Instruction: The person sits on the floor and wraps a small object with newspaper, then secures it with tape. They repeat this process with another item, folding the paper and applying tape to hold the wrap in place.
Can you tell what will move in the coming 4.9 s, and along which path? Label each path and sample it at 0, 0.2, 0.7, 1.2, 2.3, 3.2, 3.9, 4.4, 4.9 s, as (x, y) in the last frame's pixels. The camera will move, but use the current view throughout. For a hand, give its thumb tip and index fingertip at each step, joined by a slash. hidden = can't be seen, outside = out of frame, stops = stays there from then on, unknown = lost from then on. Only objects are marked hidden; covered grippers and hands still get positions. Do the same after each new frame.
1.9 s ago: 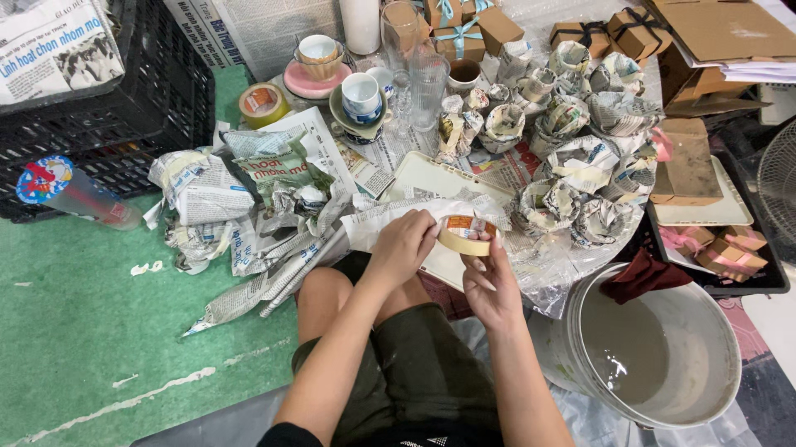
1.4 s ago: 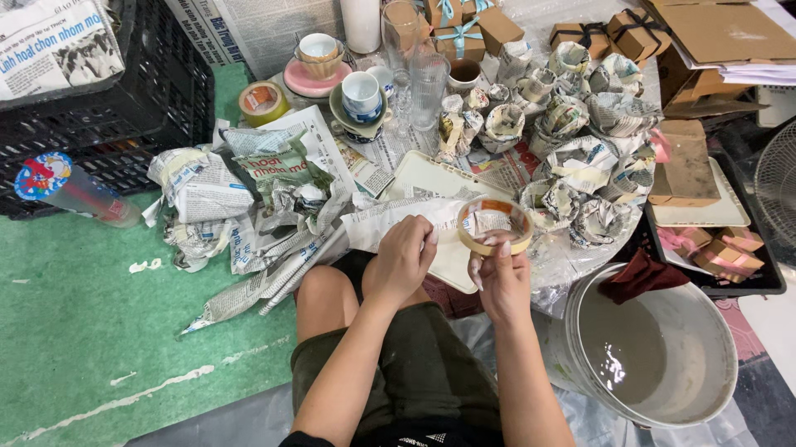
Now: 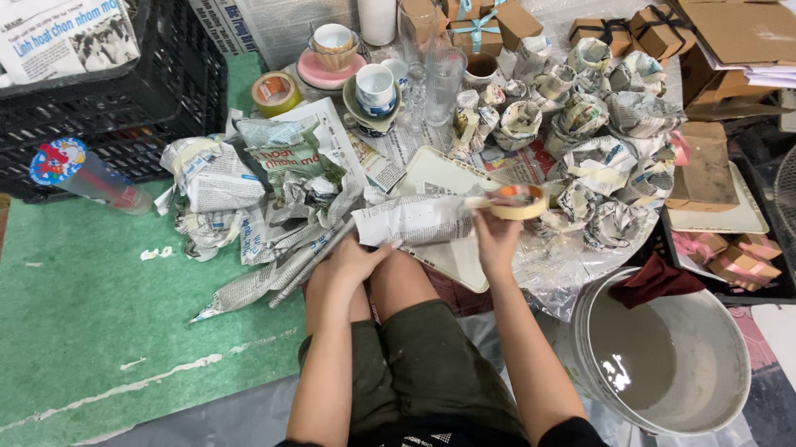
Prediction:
cream masking tape roll: (516, 201) (495, 196) (497, 199) (494, 200) (477, 183) (502, 234) (479, 197) (458, 202) (494, 252)
left hand: (392, 245)/(371, 228) (393, 226)/(379, 208) (394, 211)/(385, 202) (394, 234)/(370, 202) (418, 207)/(410, 195) (402, 210)/(355, 186) (487, 221)/(494, 208) (450, 207)/(457, 191) (441, 219)/(449, 223)
right hand: (475, 215)/(494, 201) (456, 215)/(472, 202) (458, 216)/(475, 207) (456, 213)/(474, 205) (450, 199)/(462, 197) (482, 246)/(490, 239) (502, 250)/(518, 227) (494, 244)/(510, 216) (497, 283)/(499, 267)

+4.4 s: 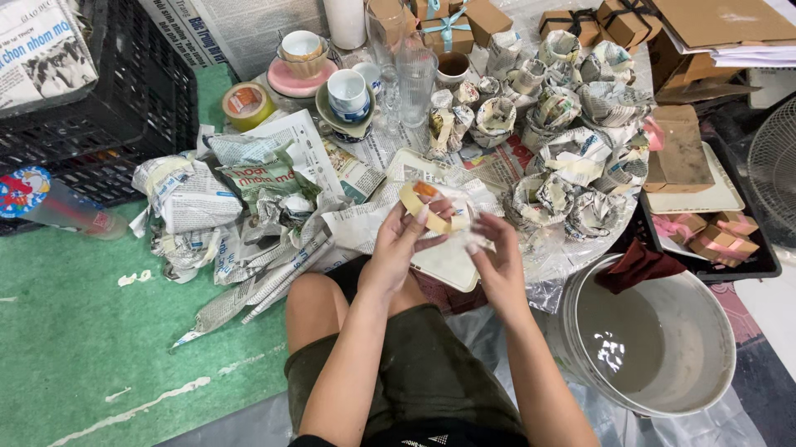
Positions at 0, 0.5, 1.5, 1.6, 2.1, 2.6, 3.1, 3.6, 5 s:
cream masking tape roll: (427, 207) (469, 253) (460, 255) stops
newspaper-wrapped cylindrical item: (400, 220) (400, 220) (392, 219) (392, 220) (398, 221) (406, 218) (412, 211) (417, 223) (422, 220)
left hand: (421, 212)/(428, 195) (416, 223)/(425, 226) (355, 227)/(334, 211) (351, 225)/(331, 208) (392, 228)/(372, 205) (409, 209)/(398, 197) (412, 212)/(411, 188) (412, 234)/(408, 218) (409, 192)/(411, 201)
right hand: (468, 245)/(482, 215) (477, 283)/(478, 267) (402, 250)/(397, 200) (405, 247)/(397, 202) (419, 251)/(419, 199) (429, 236)/(426, 200) (429, 239)/(431, 187) (438, 246)/(434, 211) (433, 190)/(428, 185)

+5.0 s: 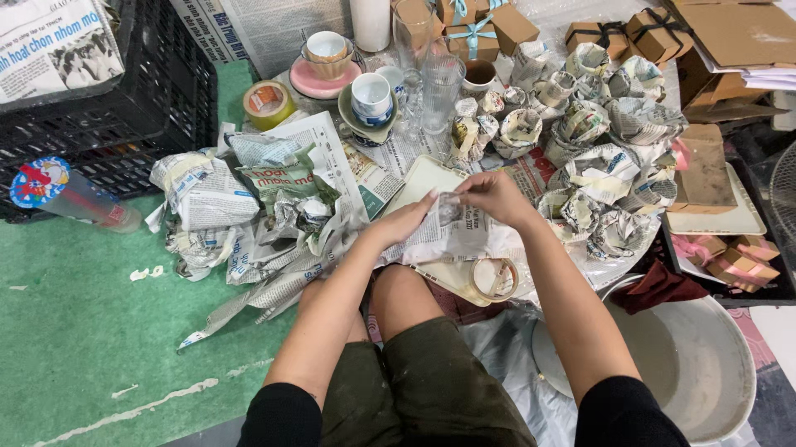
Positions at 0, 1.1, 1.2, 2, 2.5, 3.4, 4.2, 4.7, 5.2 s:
newspaper-wrapped cylindrical item: (448, 231) (456, 223) (454, 222) (448, 220) (439, 224) (440, 241) (434, 237) (432, 239) (437, 229)
left hand: (434, 201)/(434, 210) (431, 215)/(429, 201) (430, 211)/(425, 200) (427, 212)/(426, 200) (424, 216)/(433, 200) (431, 237)/(434, 220) (432, 220)/(418, 212) (428, 218)/(422, 211) (438, 212)/(436, 206)
right hand: (460, 201)/(455, 196) (449, 264)/(456, 265) (450, 262)/(451, 257) (443, 271)/(442, 252) (447, 250)/(458, 226) (462, 248)/(453, 236) (436, 213)/(441, 207) (454, 268)/(446, 223) (451, 253)/(454, 209)

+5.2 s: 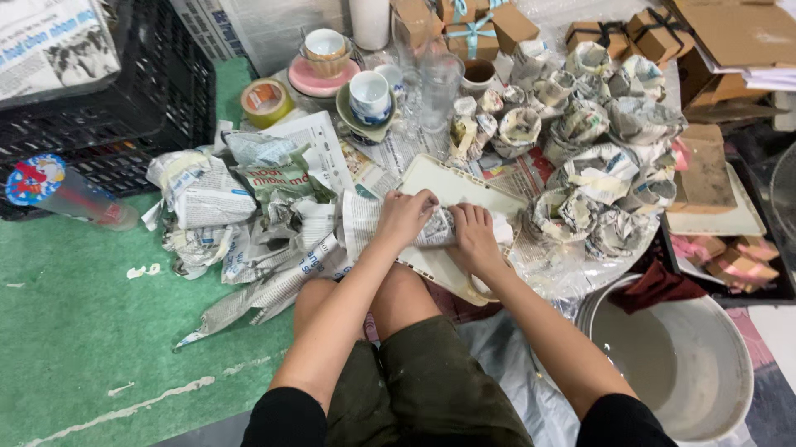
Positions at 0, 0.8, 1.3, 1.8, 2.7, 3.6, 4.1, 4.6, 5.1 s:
cream masking tape roll: (483, 286) (483, 286) (483, 286) (483, 286) (487, 283) (496, 229) (429, 200) (428, 199) (425, 207)
left hand: (436, 209)/(433, 203) (428, 233)/(428, 221) (434, 235)/(428, 217) (432, 229)/(432, 225) (430, 228)/(430, 224) (432, 227)/(431, 224) (432, 227)/(419, 207) (433, 229)/(419, 202) (434, 229)/(413, 198)
right hand: (448, 250)/(451, 206) (452, 237)/(445, 223) (449, 223)/(449, 221) (494, 223)/(497, 210) (476, 314)/(467, 289) (497, 207)/(501, 208) (435, 188)/(443, 184) (442, 176)/(439, 176) (444, 210)/(447, 205)

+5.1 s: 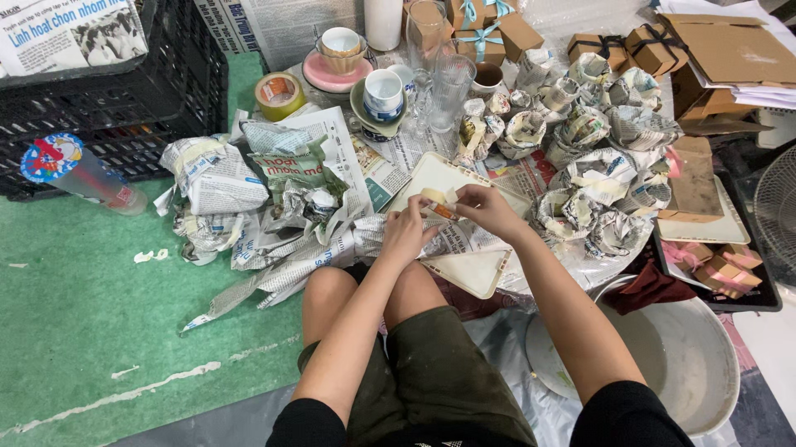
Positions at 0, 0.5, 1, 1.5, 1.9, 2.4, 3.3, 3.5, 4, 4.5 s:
cream masking tape roll: (437, 204) (443, 206) (444, 209) (451, 214) (436, 199) (441, 194) stops
left hand: (441, 227)/(422, 196) (440, 229)/(444, 197) (444, 226)/(444, 202) (436, 227)/(437, 201) (437, 229)/(432, 193) (434, 225)/(448, 202) (435, 227)/(441, 200) (434, 227)/(442, 200) (434, 224)/(439, 190) (433, 220)/(421, 190)
right hand: (452, 208)/(454, 205) (461, 208)/(469, 217) (461, 218)/(468, 213) (472, 220)/(476, 220) (450, 206)/(449, 207) (451, 221)/(463, 215) (447, 219)/(456, 210) (451, 234)/(461, 214) (459, 256)/(446, 228) (445, 265)/(445, 226)

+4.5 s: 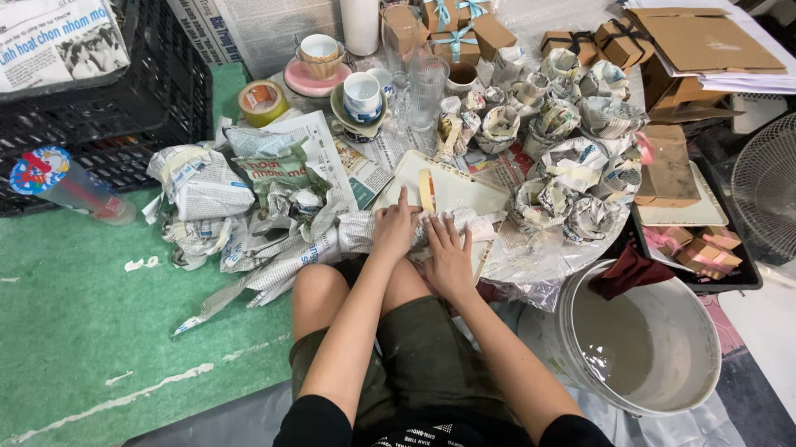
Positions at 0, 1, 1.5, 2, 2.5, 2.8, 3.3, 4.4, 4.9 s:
cream masking tape roll: (427, 191) (430, 188) (433, 184) (429, 182) (432, 173) (430, 172) (439, 163) (447, 163) (426, 167)
left hand: (418, 215)/(404, 186) (430, 230)/(419, 210) (431, 228)/(417, 202) (432, 228)/(426, 204) (433, 226)/(422, 200) (430, 225)/(426, 208) (427, 224)/(427, 209) (425, 201)/(420, 204) (427, 203)/(421, 205)
right hand: (430, 258)/(429, 219) (428, 202)/(434, 207) (431, 198)/(432, 190) (430, 202)/(432, 189) (431, 196)/(433, 188) (429, 197)/(437, 186) (432, 191)/(441, 177) (441, 191)/(451, 169) (435, 182)/(430, 163)

